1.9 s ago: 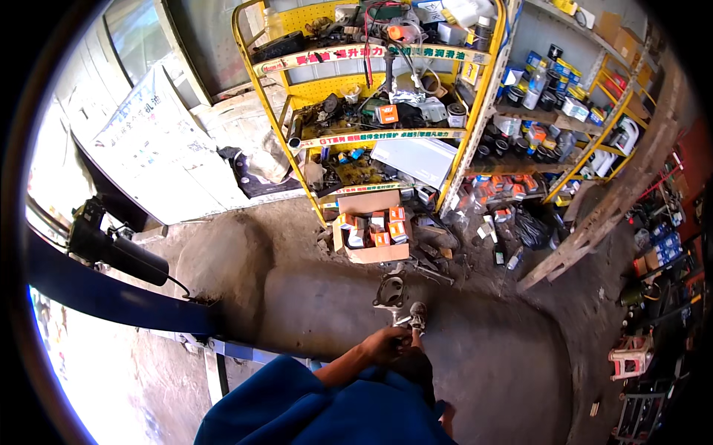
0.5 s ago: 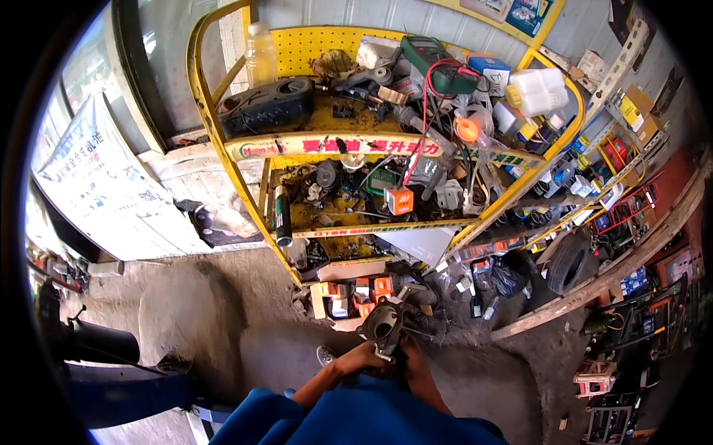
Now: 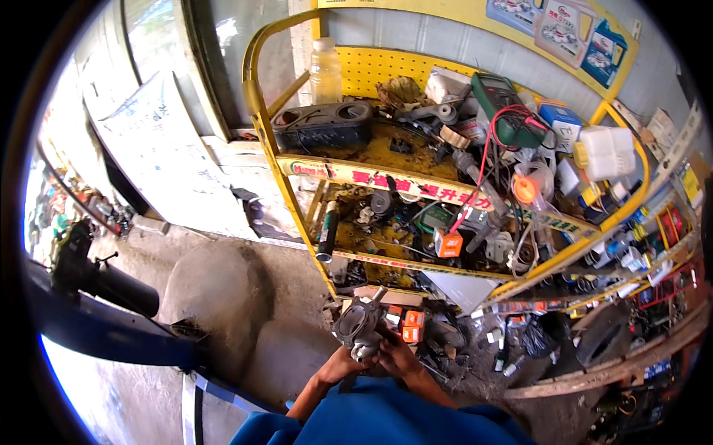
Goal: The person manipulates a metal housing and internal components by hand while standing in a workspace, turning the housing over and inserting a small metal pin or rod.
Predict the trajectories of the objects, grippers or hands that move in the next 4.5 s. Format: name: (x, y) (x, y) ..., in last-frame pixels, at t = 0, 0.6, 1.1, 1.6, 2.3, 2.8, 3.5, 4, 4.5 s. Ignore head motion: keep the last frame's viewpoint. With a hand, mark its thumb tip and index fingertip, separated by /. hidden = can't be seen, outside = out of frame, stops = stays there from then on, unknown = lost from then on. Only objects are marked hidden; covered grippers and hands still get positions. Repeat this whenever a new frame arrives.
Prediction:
grey cast metal housing: (359, 326) (348, 315) (346, 304) (346, 302) (356, 307) (360, 309) stops
left hand: (377, 361)/(377, 346) (369, 337)/(362, 335) (363, 323)/(359, 322) (356, 323)/(353, 325) (363, 326)/(368, 329) (366, 329)/(368, 332) (372, 329)/(374, 330) stops
right hand: (384, 341)/(370, 324) (370, 333)/(358, 316) (369, 326)/(361, 305) (370, 328)/(365, 308) (374, 334)/(371, 313) (380, 336)/(376, 315) stops

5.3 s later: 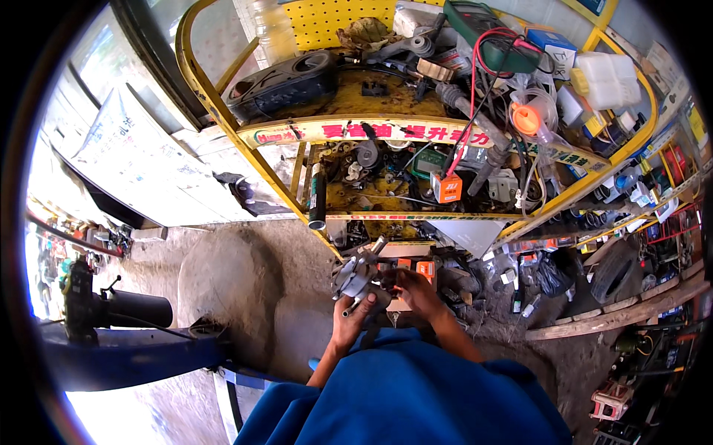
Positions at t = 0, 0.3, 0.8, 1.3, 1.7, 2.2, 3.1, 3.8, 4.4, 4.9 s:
grey cast metal housing: (360, 279) (341, 288) (313, 311) (323, 278) (325, 268) (328, 263) (324, 267) (328, 266) (329, 273) (335, 277)
thin white zip tie: (414, 200) (414, 200) (388, 195) (363, 190) (380, 205) (385, 294) (318, 283) (316, 309) (364, 305) (351, 307)
left hand: (373, 296)/(375, 295) (359, 309)/(355, 303) (338, 321)/(319, 308) (347, 311)/(328, 280) (350, 320)/(335, 264) (349, 325)/(343, 263) (328, 316)/(338, 264) (327, 312)/(340, 267) (324, 315)/(335, 269) (336, 314)/(341, 274)
right hand: (397, 276)/(385, 273) (375, 230)/(375, 229) (386, 195)/(386, 193) (377, 204)/(379, 197) (410, 236)/(403, 229) (389, 330)/(373, 297) (302, 309)/(303, 298) (315, 317)/(314, 304) (355, 312)/(351, 303) (371, 318)/(366, 308)

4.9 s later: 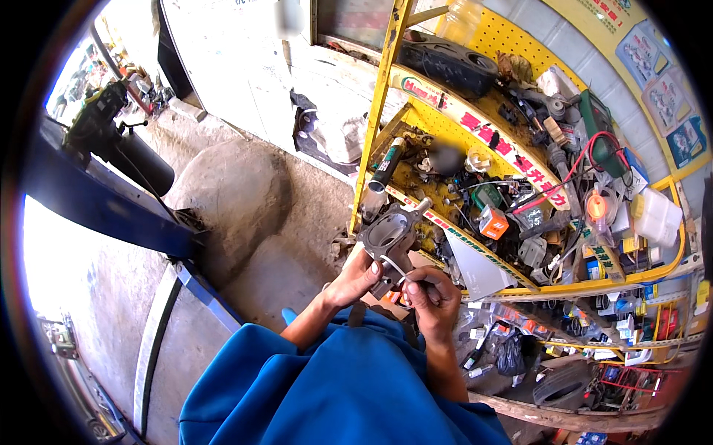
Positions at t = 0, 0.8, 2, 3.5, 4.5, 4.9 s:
thin white zip tie: (397, 268) hidden (387, 264) (391, 243) (365, 211) (424, 251)
left hand: (377, 267)/(389, 238) (396, 265)/(394, 236) (380, 264)/(382, 249) (393, 253)/(396, 234) (386, 253)/(396, 240) (392, 261)/(400, 243)
right hand: (411, 286)/(411, 276) (397, 278)/(399, 265) (451, 218)/(457, 212) (411, 258)/(407, 233) (400, 268)/(402, 252) (423, 265)/(435, 245)

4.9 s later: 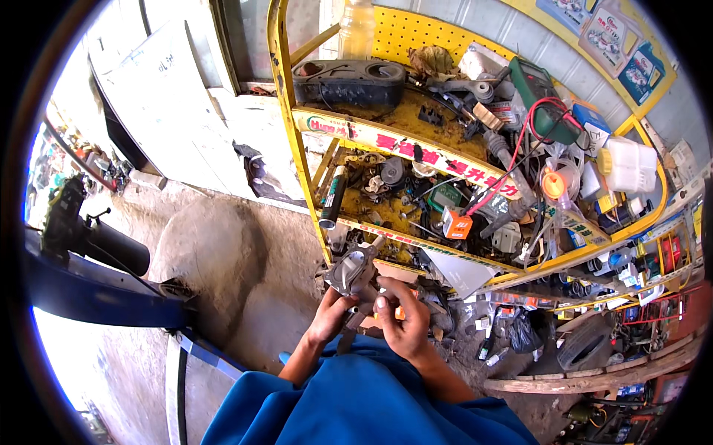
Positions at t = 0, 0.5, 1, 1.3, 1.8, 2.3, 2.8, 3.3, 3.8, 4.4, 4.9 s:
thin white zip tie: (373, 288) (359, 292) (358, 293) (360, 291) (352, 292) (352, 292) (356, 298) (354, 302) (355, 303) (364, 313) (356, 304)
left hand: (353, 298)/(358, 277) (358, 293)/(367, 287) (357, 294)/(368, 281) (361, 294)/(375, 282) (349, 295)/(363, 281) (340, 284)/(366, 275) (345, 288)/(368, 278) (345, 289)/(367, 281) stops
right hand: (376, 301)/(382, 279) (363, 301)/(367, 287) (364, 311)/(368, 299) (366, 310)/(371, 297) (360, 309)/(362, 292) (357, 309)/(360, 291) (361, 309)/(363, 295) (360, 314)/(355, 302) (358, 315)/(353, 307) (356, 319)/(353, 316) (357, 310)/(352, 311)

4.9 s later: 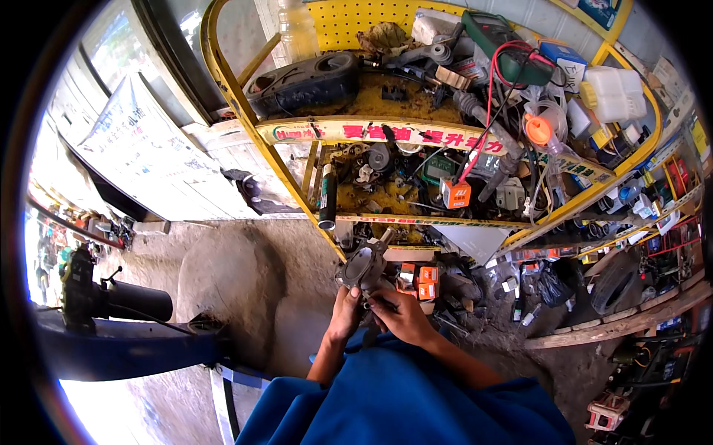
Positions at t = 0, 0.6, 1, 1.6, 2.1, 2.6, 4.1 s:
left hand: (354, 289)/(373, 274) (373, 289)/(378, 275) (376, 285)/(379, 266) (372, 283)/(378, 260) (361, 277)/(382, 261) (352, 276)/(379, 262) (337, 277)/(366, 262)
right hand: (372, 303)/(368, 305) (376, 308)/(382, 303) (381, 307)/(384, 296) (381, 302)/(388, 297) (382, 306)/(389, 300) (384, 304)/(388, 297) (382, 314)/(387, 312)

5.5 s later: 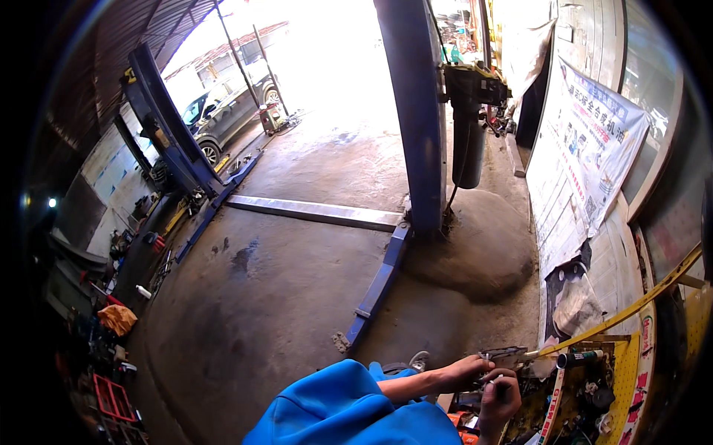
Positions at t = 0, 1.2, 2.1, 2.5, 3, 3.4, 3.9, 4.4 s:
grey cast metal housing: (497, 362) (409, 349) (395, 356) (405, 363) (399, 360) stops
thin white zip tie: (487, 358) (395, 347) (400, 351) (402, 353) (405, 356) stops
left hand: (493, 363)/(488, 378) (404, 345)/(407, 358) (391, 356)/(394, 345) (393, 364)/(406, 364) (400, 358)/(408, 355) (397, 356)/(403, 353) (400, 353)/(410, 348) (400, 355)/(409, 351)
right hand: (489, 384)/(492, 385) (394, 359)/(399, 354) (390, 370)/(396, 368) (397, 369)/(402, 369) (404, 367)/(413, 360) (403, 360)/(406, 356) stops

